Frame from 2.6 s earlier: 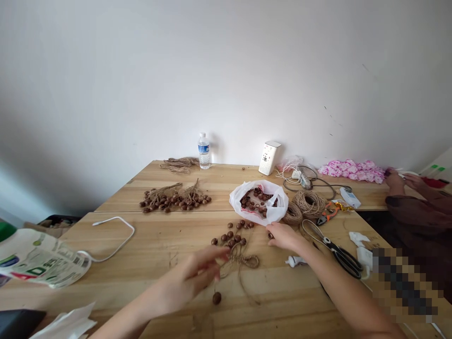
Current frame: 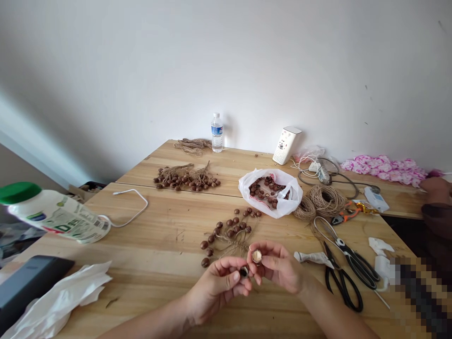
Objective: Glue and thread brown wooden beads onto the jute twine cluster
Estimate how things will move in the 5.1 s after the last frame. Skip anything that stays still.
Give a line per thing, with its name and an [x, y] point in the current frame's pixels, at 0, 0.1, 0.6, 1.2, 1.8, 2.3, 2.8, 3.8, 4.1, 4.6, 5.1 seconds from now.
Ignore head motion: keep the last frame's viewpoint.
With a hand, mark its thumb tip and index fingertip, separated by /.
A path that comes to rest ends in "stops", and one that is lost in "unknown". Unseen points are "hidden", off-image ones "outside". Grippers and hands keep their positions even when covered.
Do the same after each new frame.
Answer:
brown half-shell bead, dark inside: [244, 272] [243, 272] [245, 274] [248, 276] [248, 280] [248, 277] [245, 271] [244, 269] [244, 269] [245, 269] [244, 265]
brown half-shell bead, pale inside: [257, 256] [257, 257] [260, 256] [258, 255] [272, 232] stops
white glue tube: [314, 258] [314, 258] [314, 258] [314, 258] [314, 258] [314, 258] [297, 250] [258, 269] [259, 269] [262, 266] [263, 267]
left hand: [243, 276]/[248, 264] [243, 276]/[247, 264] [244, 276]/[249, 266] [245, 279]/[248, 268] [248, 284]/[249, 274] [246, 281]/[248, 271] [243, 274]/[246, 264] [243, 272]/[246, 263] [243, 274]/[246, 264] [243, 272]/[247, 263] [241, 268]/[246, 262]
right hand: [261, 260]/[252, 250] [262, 261]/[252, 251] [266, 262]/[254, 251] [262, 260]/[253, 251] [274, 235]/[268, 231] [285, 235]/[283, 237] [297, 253]/[287, 246] [261, 270]/[259, 273] [262, 269]/[259, 272] [267, 267]/[263, 271] [267, 268]/[265, 273]

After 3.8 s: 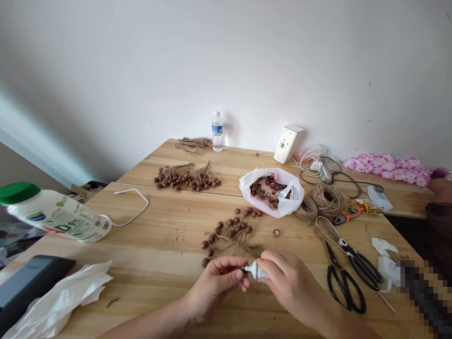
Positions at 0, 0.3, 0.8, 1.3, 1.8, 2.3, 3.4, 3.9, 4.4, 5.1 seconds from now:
right hand: [262, 271]/[260, 274] [263, 269]/[260, 273] [268, 268]/[264, 272] [268, 269]/[266, 274] [268, 270]/[266, 274] [271, 270]/[269, 279] [260, 276]/[261, 282] [261, 275]/[263, 284] [263, 272]/[263, 284] [265, 274]/[266, 286]

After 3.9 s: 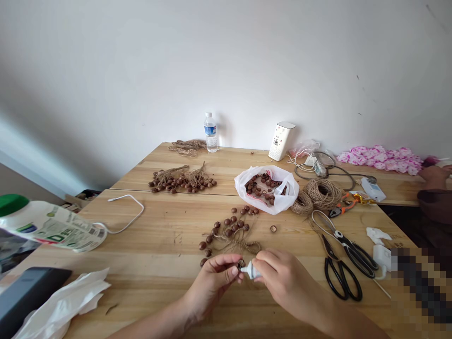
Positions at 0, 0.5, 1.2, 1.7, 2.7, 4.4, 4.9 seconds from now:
brown half-shell bead, dark inside: [241, 265] [240, 265] [240, 265] [240, 265] [239, 265] [177, 218] [204, 231]
white glue tube: [253, 270] [252, 270] [253, 270] [253, 271] [256, 268] [290, 246] [311, 253]
left hand: [238, 270]/[239, 259] [239, 272]/[240, 260] [239, 271]/[239, 259] [238, 270]/[240, 260] [237, 269]/[239, 259] [177, 222]/[179, 215] [204, 235]/[208, 233]
right hand: [258, 271]/[260, 279] [259, 267]/[260, 279] [261, 269]/[263, 280] [260, 270]/[262, 281] [265, 266]/[266, 278] [295, 247]/[287, 243] [237, 262]/[244, 254]

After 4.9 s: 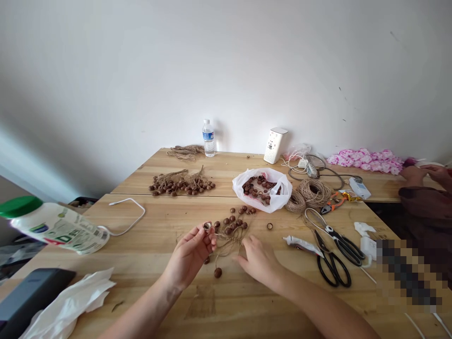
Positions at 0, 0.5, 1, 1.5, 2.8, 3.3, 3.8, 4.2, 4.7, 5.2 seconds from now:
brown half-shell bead, dark inside: [207, 226] [211, 230] [231, 248] [236, 255] [233, 250] [231, 251] [233, 252] [236, 255] [239, 260] [239, 261]
left hand: [207, 229]/[210, 227] [211, 233]/[215, 231] [228, 250]/[232, 246] [234, 255]/[240, 252] [230, 253]/[235, 247] [229, 255]/[233, 247] [231, 254]/[236, 246] [235, 257]/[239, 251] [237, 259]/[240, 256] [238, 260]/[242, 257]
right hand: [236, 256]/[243, 249] [253, 249]/[246, 243] [253, 240]/[251, 238] [253, 254]/[245, 245] [246, 266]/[248, 273] [248, 259]/[246, 266] [247, 250]/[247, 255] [245, 256]/[243, 259] stops

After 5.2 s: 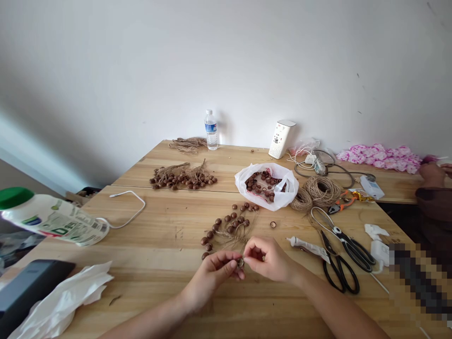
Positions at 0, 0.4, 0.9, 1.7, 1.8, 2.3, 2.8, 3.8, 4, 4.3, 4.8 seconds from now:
right hand: [247, 259]/[247, 259] [247, 260]/[245, 259] [247, 261]/[246, 257] [278, 218]/[274, 218] [285, 221]/[280, 218] [274, 226]/[269, 227] [257, 244]/[253, 240] [249, 262]/[245, 257] stops

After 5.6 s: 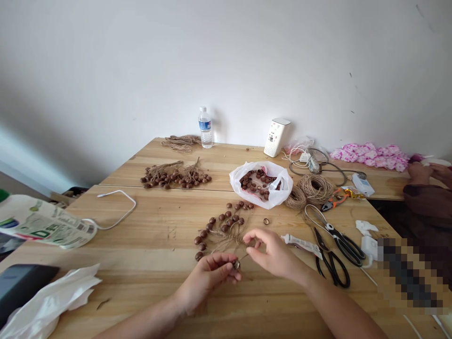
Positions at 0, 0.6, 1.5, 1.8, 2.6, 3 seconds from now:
brown half-shell bead, pale inside: [266, 221] [265, 221] [249, 249] [243, 256] [236, 263] [235, 266]
right hand: [251, 248]/[245, 242] [269, 224]/[260, 222] [251, 256]/[245, 248] [247, 262]/[235, 254] [241, 265]/[228, 259] [238, 266]/[230, 266]

